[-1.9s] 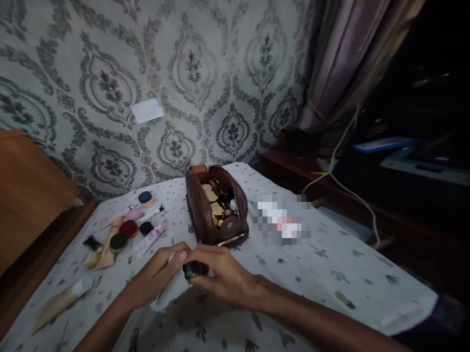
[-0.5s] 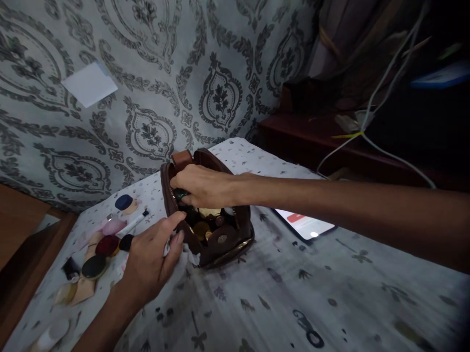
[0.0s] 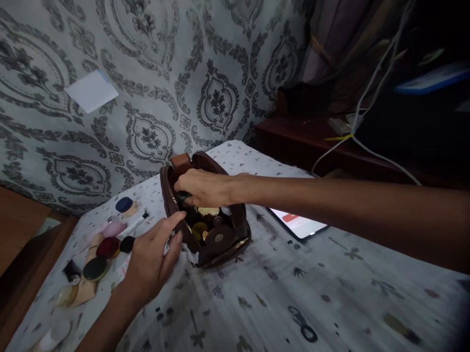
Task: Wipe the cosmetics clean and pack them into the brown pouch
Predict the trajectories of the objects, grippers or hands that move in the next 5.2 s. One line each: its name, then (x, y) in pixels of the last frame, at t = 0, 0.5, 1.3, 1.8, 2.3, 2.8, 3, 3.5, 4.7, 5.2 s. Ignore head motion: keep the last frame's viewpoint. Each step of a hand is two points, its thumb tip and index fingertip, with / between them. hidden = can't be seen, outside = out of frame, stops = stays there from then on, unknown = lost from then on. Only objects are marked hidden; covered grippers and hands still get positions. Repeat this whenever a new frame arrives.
white wipe: (188, 254) (189, 252) (189, 254) (189, 255) (151, 264) (90, 304) (69, 287) hidden hidden (30, 313)
pink tube with silver cap: (92, 236) (92, 236) (92, 236) (92, 236) (92, 236) (92, 236) (92, 236) (98, 234) (59, 254) (56, 307)
left hand: (178, 232)/(186, 216) (178, 232)/(187, 214) (178, 233)/(187, 214) (180, 232)/(190, 210) (155, 261)/(159, 242) (89, 285)/(101, 279) (63, 267)/(72, 260) (93, 245)/(93, 235) (32, 263)/(38, 260) (30, 288)/(37, 290)
right hand: (187, 200)/(182, 199) (188, 197)/(185, 194) (189, 196)/(179, 185) (193, 187)/(192, 192) (170, 191)/(182, 200) (121, 348)/(152, 347) (129, 346)/(154, 348) (147, 321)/(163, 327) (142, 328)/(164, 331) (121, 342)/(152, 339)

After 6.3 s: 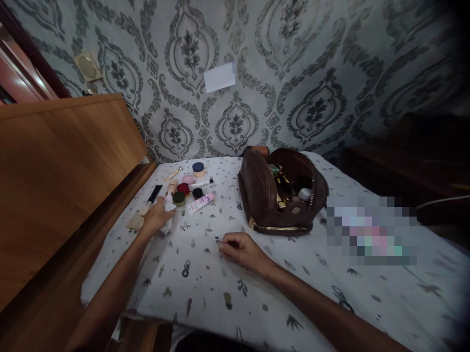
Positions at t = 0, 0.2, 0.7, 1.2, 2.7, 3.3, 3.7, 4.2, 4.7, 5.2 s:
white wipe: (168, 213) (169, 222) (205, 235) (232, 237) (189, 236) (225, 239) (201, 237) (223, 246) (199, 236) (228, 235)
pink tube with silver cap: (168, 203) (172, 207) (217, 240) (200, 237) (209, 239) (205, 231) (214, 234) (211, 229) (217, 232) (225, 235)
green jar with dark lid: (178, 198) (178, 198) (189, 214) (194, 217) stops
left hand: (174, 210)/(165, 200) (173, 217)/(167, 206) (209, 237)/(212, 223) (231, 237)/(230, 239) (188, 243)/(191, 227) (225, 247)/(225, 229) (213, 238)/(203, 228) (227, 235)/(223, 233) (204, 223)/(204, 222) (231, 244)/(227, 226)
right hand: (215, 245)/(227, 256) (217, 241)/(223, 248) (225, 243)/(221, 235) (229, 245)/(230, 240) (225, 242)/(225, 237) (228, 237)/(230, 232) (225, 244)/(226, 236) (226, 246)/(228, 239) (230, 235)/(230, 230) (230, 231)/(232, 237)

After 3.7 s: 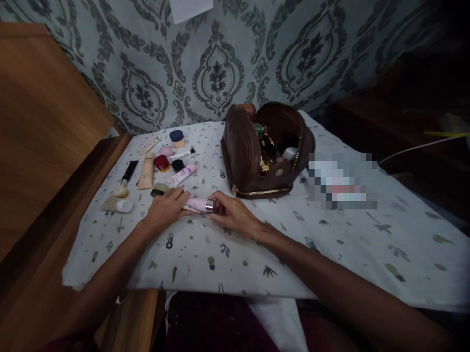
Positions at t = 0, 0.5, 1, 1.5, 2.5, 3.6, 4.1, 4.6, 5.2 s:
white wipe: (184, 209) (205, 216) (181, 209) (210, 205) (199, 212) (223, 219) (217, 230) (252, 220) (269, 193)
pink tube with silver cap: (196, 205) (192, 201) (199, 203) (206, 205) (217, 199) (224, 187) (227, 200) (276, 177) (359, 132)
left hand: (196, 210)/(185, 200) (209, 205)/(205, 203) (184, 196)/(185, 195) (213, 213)/(209, 196) (195, 193)/(198, 196) (222, 192)/(221, 192) (221, 218)/(217, 188) (261, 204)/(254, 202) (266, 182)/(276, 166)
right hand: (207, 213)/(208, 205) (209, 215)/(210, 209) (211, 205)/(211, 200) (210, 200)/(213, 206) (210, 204)/(213, 203) (218, 193)/(208, 187) (241, 184)/(220, 182) (281, 190)/(256, 185) (369, 138)/(337, 148)

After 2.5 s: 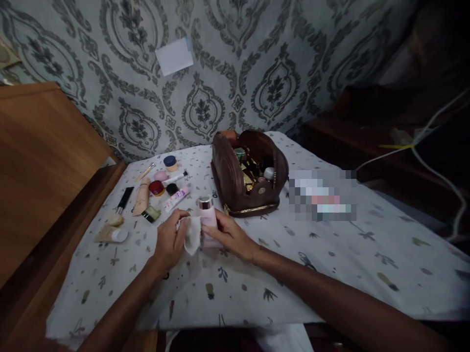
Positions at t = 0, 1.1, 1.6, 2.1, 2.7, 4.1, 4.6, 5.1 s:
white wipe: (192, 236) (216, 241) (211, 253) (241, 240) (254, 212) stops
pink tube with silver cap: (209, 221) (214, 209) (217, 221) (254, 198) (312, 159) (257, 151) (250, 161) (252, 162)
left hand: (187, 217)/(191, 219) (212, 214)/(212, 213) (215, 240)/(209, 210) (247, 223)/(243, 221) (251, 202)/(258, 186) (243, 205)/(260, 181) stops
right hand: (202, 226)/(205, 225) (208, 215)/(199, 209) (226, 207)/(209, 205) (257, 211)/(239, 206) (318, 163)/(300, 171) (254, 150)/(271, 144) (254, 151)/(249, 155) (248, 152)/(247, 154)

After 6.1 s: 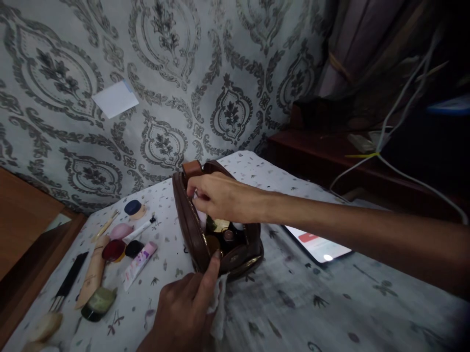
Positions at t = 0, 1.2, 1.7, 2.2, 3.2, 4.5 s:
white wipe: (218, 307) (224, 302) (222, 302) (219, 301) (132, 315) hidden
pink tube with silver cap: (201, 211) (189, 181) (190, 182) (191, 184) (190, 191) (190, 191)
left hand: (211, 289)/(217, 255) (213, 289)/(217, 252) (217, 289)/(216, 251) (211, 285)/(215, 250) (130, 298)/(137, 286) unknown
right hand: (198, 203)/(190, 202) (190, 171)/(186, 176) unknown

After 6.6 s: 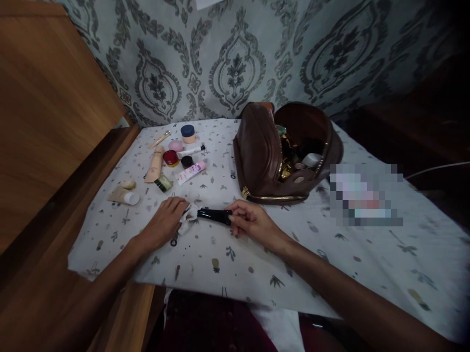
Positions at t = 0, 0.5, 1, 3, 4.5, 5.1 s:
white wipe: (188, 218) (204, 232) (207, 224) hidden (210, 201) (198, 193)
black tube with silver cap: (213, 215) (223, 206) (234, 210) (227, 199) (224, 197) (222, 197)
left hand: (176, 218)/(191, 209) (199, 222)/(194, 226) (209, 219)/(209, 224) unknown
right hand: (226, 217)/(225, 214) (229, 208)/(220, 211) (234, 208)/(224, 208) (229, 225)/(221, 195) (231, 224)/(226, 215) (230, 223)/(227, 220)

